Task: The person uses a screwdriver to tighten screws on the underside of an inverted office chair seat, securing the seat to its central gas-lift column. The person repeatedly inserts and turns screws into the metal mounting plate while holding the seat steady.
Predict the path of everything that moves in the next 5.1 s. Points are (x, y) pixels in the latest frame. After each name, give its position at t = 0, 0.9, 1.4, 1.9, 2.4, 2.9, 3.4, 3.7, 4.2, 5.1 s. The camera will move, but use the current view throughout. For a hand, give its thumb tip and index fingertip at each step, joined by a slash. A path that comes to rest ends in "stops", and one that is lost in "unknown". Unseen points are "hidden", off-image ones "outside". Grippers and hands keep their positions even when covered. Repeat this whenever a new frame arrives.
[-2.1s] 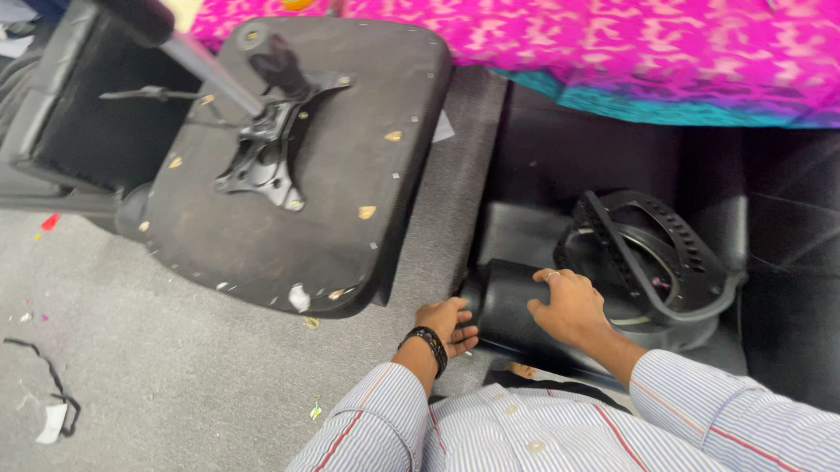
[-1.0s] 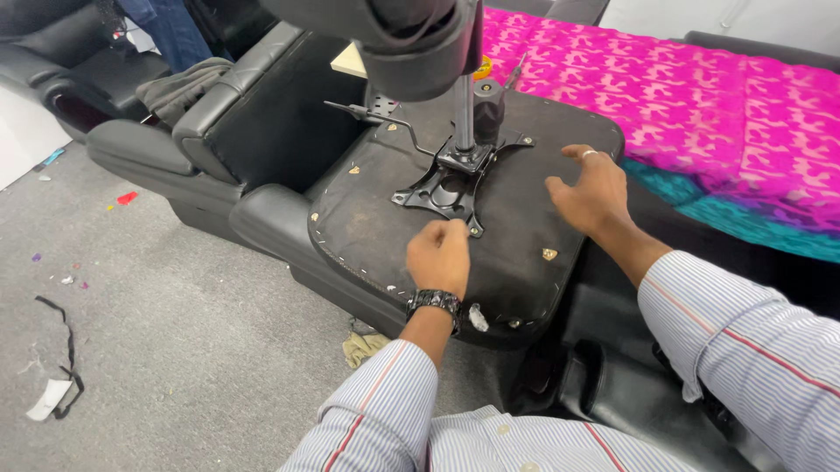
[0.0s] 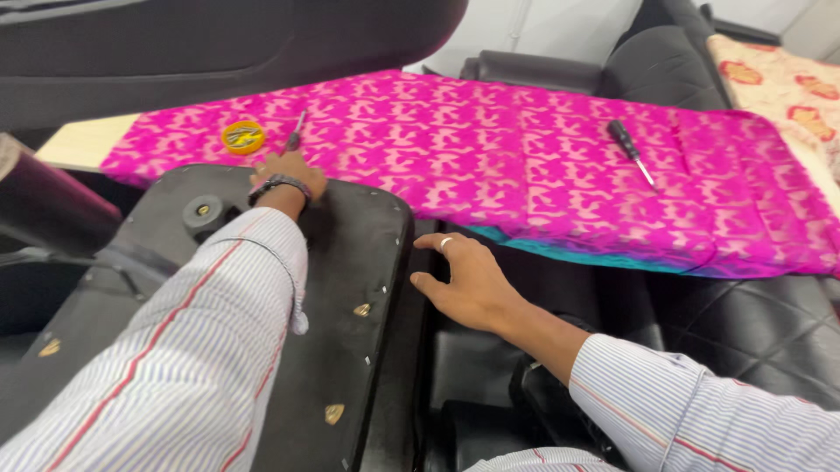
red and black screwdriver: (294, 136) (303, 121) (318, 146) (349, 198) (385, 336) outside outside outside outside outside
left hand: (319, 172)/(292, 160) (325, 146)/(303, 154) (313, 112)/(308, 119) (363, 183)/(355, 178) (389, 385)/(350, 353) outside/(173, 458) outside outside outside outside/(120, 454)
right hand: (421, 282)/(425, 246) (435, 251)/(438, 225) (438, 246)/(442, 222) (423, 197)/(408, 222) (366, 283)/(393, 231) (269, 395)/(268, 316) outside outside outside outside/(147, 464)

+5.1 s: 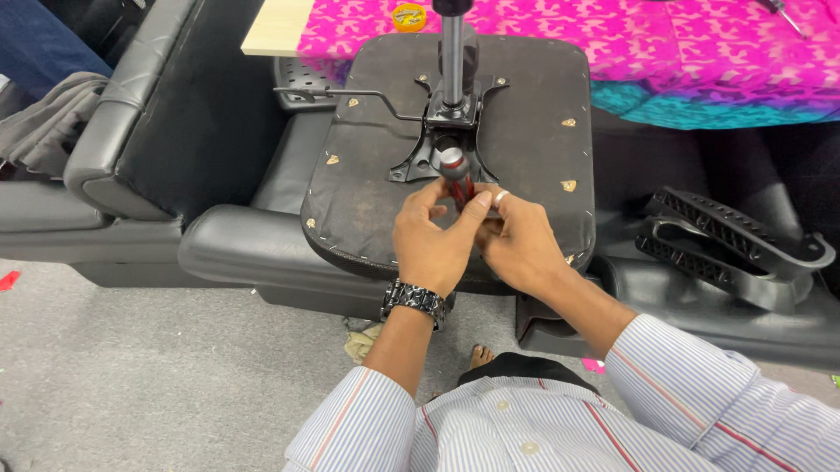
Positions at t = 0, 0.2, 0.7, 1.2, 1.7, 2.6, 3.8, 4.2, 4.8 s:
red and black screwdriver: (459, 184) (510, 159) (551, 120) (543, 120) (525, 119) (541, 99) (546, 101) (543, 106) (541, 107)
mounting plate screw: (496, 178) (496, 178) (496, 178) (496, 178) (496, 178) (514, 168) hidden hidden hidden
left hand: (484, 197)/(459, 179) (483, 224)/(462, 191) (525, 239)/(506, 195) (528, 238)/(504, 193) (528, 239)/(506, 195) (519, 184)/(509, 170) (524, 178)/(518, 177) stops
right hand: (475, 227)/(464, 200) (491, 193)/(498, 171) (524, 138)/(548, 126) (516, 141)/(541, 121) (502, 150)/(520, 122) (518, 130)/(530, 111) (545, 81)/(569, 43) (544, 85)/(569, 48) (543, 92)/(571, 50)

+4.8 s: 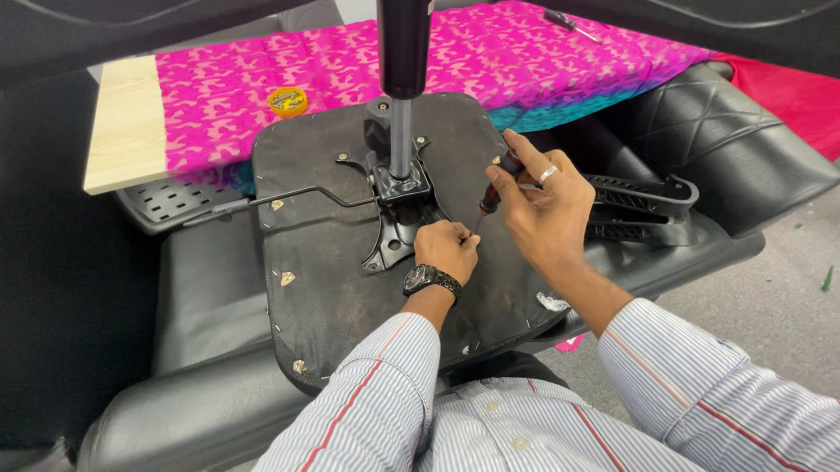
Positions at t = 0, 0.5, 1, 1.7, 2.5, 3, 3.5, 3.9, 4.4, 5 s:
right hand: (492, 172)/(507, 131) (485, 177)/(491, 134) (469, 178)/(483, 136) (482, 174)/(498, 128) (495, 172)/(503, 128) (490, 172)/(497, 128) (486, 170)/(490, 128) (485, 172)/(492, 129) (494, 191)/(501, 148) (479, 194)/(492, 147)

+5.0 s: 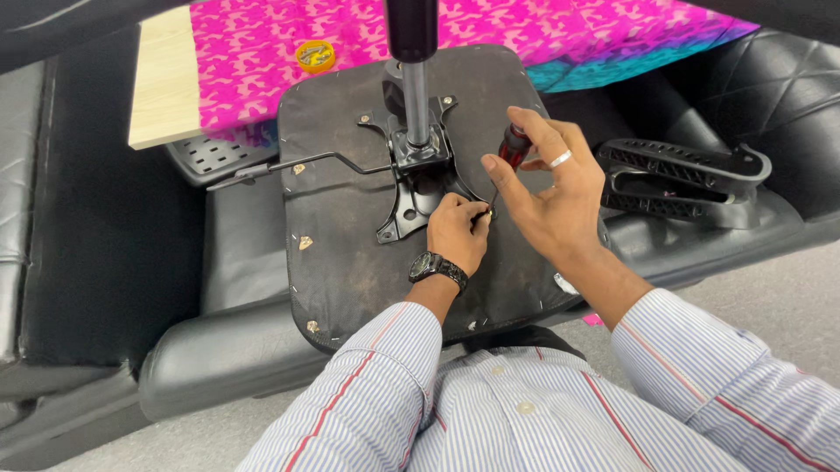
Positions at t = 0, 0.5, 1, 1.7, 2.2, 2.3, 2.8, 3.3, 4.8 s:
right hand: (495, 161)/(513, 109) (492, 155)/(513, 108) (504, 153)/(524, 107) (486, 152)/(506, 106) (494, 148)/(504, 103) (493, 151)/(505, 106) (495, 148)/(517, 105) (499, 138)/(521, 96) (507, 138)/(523, 89)

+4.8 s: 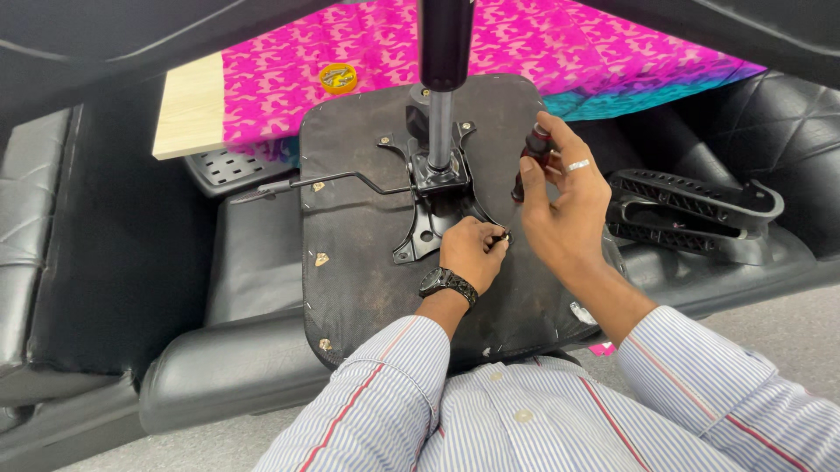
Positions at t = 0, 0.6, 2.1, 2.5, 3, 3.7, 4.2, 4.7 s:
right hand: (524, 160)/(541, 115) (531, 166)/(550, 122) (537, 164)/(554, 115) (522, 166)/(542, 128) (522, 174)/(540, 129) (526, 165)/(544, 122) (527, 168)/(547, 124) (514, 174)/(537, 128)

